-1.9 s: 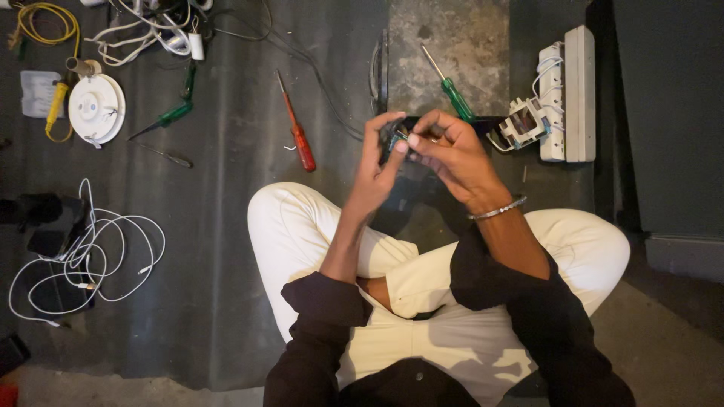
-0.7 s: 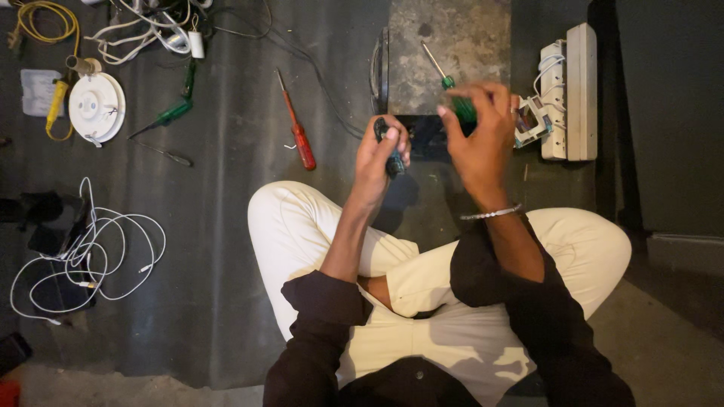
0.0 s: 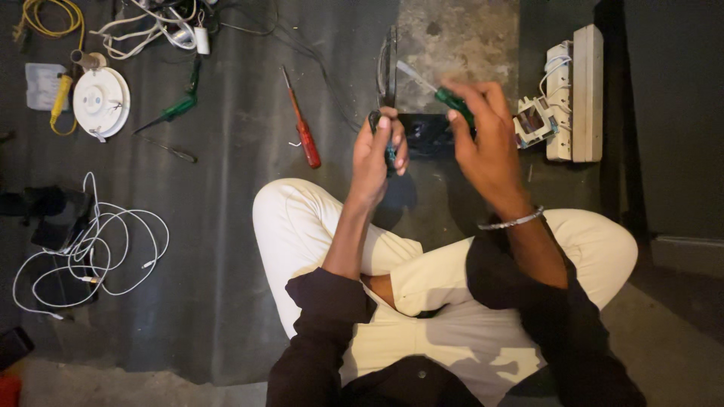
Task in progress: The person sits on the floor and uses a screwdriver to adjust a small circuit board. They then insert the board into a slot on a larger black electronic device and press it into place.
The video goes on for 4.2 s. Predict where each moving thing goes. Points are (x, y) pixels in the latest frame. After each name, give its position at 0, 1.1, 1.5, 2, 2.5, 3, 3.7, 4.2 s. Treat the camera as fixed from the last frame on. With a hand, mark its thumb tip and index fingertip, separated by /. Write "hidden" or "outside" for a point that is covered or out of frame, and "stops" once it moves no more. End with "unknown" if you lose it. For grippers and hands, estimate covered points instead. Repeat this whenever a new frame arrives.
green-handled screwdriver: (441, 95) (435, 127) (435, 127) (435, 127) (434, 129) (445, 129) (438, 126) (436, 126)
right hand: (454, 114)/(448, 82) (436, 137)/(437, 118) (437, 136)/(439, 118) (438, 138)/(438, 121) (439, 138)/(437, 121) (453, 143)/(453, 129) (449, 140)/(438, 126) (450, 135)/(432, 126)

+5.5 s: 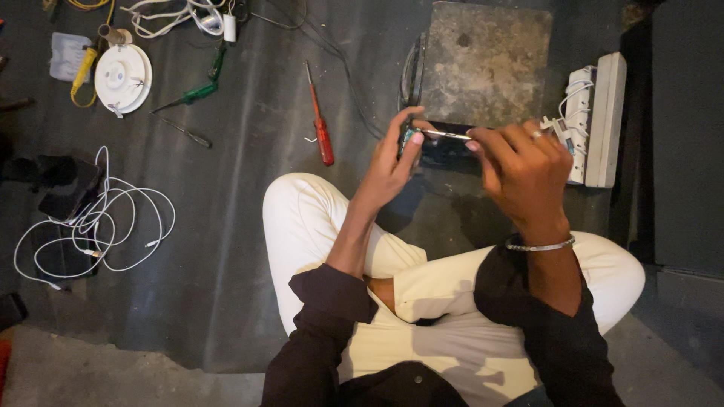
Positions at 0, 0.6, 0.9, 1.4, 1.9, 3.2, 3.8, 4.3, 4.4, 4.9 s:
green-handled screwdriver: (471, 139) (470, 143) (468, 145) (468, 145) (468, 143) (464, 148) (463, 152) (454, 154) stops
right hand: (471, 144)/(473, 135) (470, 148)/(474, 137) (468, 153)/(475, 139) (468, 152)/(479, 139) (472, 151)/(480, 138) (462, 155)/(465, 142) (459, 163)/(460, 141) (458, 172)/(445, 149) (454, 167)/(447, 148) (455, 156)/(453, 140)

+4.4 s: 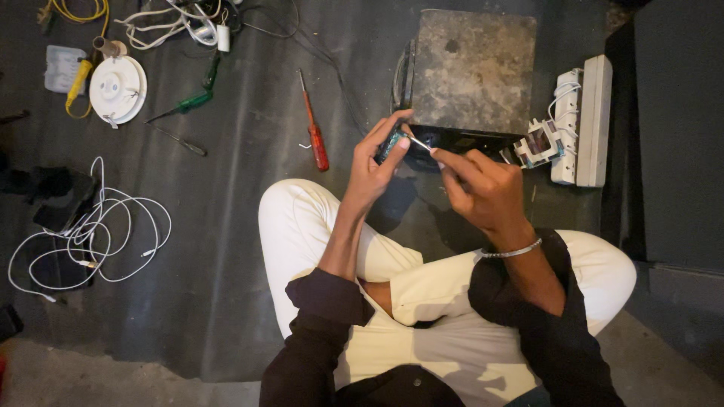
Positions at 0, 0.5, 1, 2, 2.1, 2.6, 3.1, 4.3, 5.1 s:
small circuit board with black faceplate: (390, 142) (397, 142) (401, 142) (398, 138) (397, 138) (400, 138) (401, 133) (385, 124) (386, 125)
left hand: (408, 141)/(411, 114) (406, 141)/(410, 110) (398, 136)/(407, 104) (397, 133)/(403, 102) (398, 132)/(403, 102) (398, 131)/(405, 101) (398, 126)/(402, 97) (380, 120)/(383, 93) (386, 123)/(393, 97)

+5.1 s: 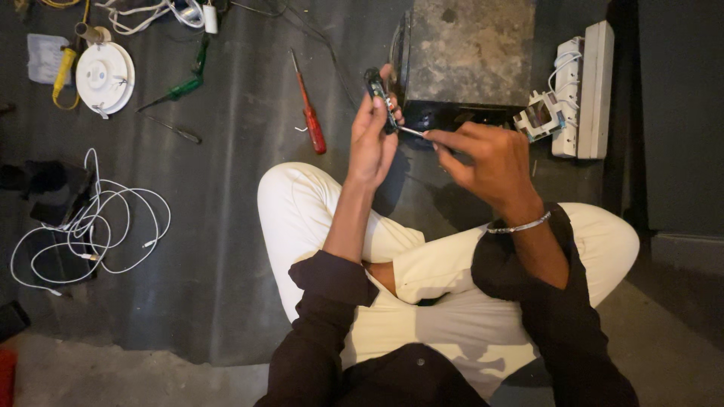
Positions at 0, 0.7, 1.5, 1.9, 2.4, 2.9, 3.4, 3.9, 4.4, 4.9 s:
left hand: (380, 97)/(388, 69) (398, 105)/(407, 80) (384, 96)/(392, 76) stops

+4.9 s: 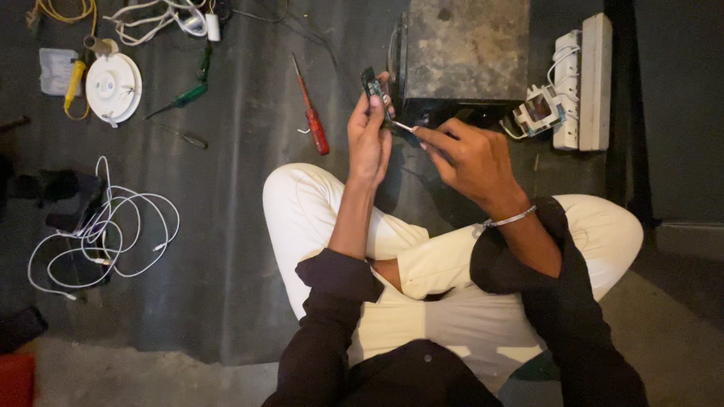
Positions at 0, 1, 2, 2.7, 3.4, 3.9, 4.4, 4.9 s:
green-handled screwdriver: (429, 138) (427, 138) (426, 139) (428, 143) (421, 144) (423, 150) stops
small circuit board with black faceplate: (376, 95) (377, 95) (384, 99) stops
left hand: (376, 98)/(384, 78) (375, 98)/(386, 78) (385, 101)/(397, 82) (385, 104)/(396, 82) (385, 104)/(397, 82) (389, 105)/(402, 85) (390, 106)/(405, 85) (387, 106)/(398, 83)

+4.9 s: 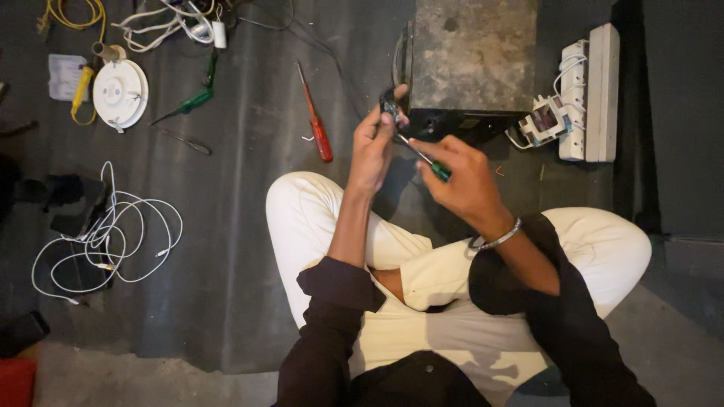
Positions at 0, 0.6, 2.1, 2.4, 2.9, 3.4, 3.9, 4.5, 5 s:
green-handled screwdriver: (428, 161) (426, 161) (428, 164) (431, 164) (428, 158) (429, 159) (427, 163) (442, 150) (446, 135)
small circuit board with black faceplate: (390, 111) (391, 113) (392, 114) (392, 112) (391, 111) (395, 114) (387, 111) (374, 110) (380, 109)
left hand: (392, 116)/(403, 93) (391, 117)/(405, 102) (393, 118)/(407, 102) (392, 116)/(407, 97) (392, 115)/(405, 94) (395, 116)/(408, 98) (387, 113)/(401, 95) (357, 105)/(375, 83) (369, 109)/(380, 86)
right hand: (422, 165)/(412, 140) (421, 160)/(417, 141) (425, 158)/(411, 146) (421, 165)/(414, 141) (421, 162)/(412, 135) (419, 157)/(412, 137) (422, 158)/(412, 140) (438, 150)/(431, 130) (441, 145)/(437, 116)

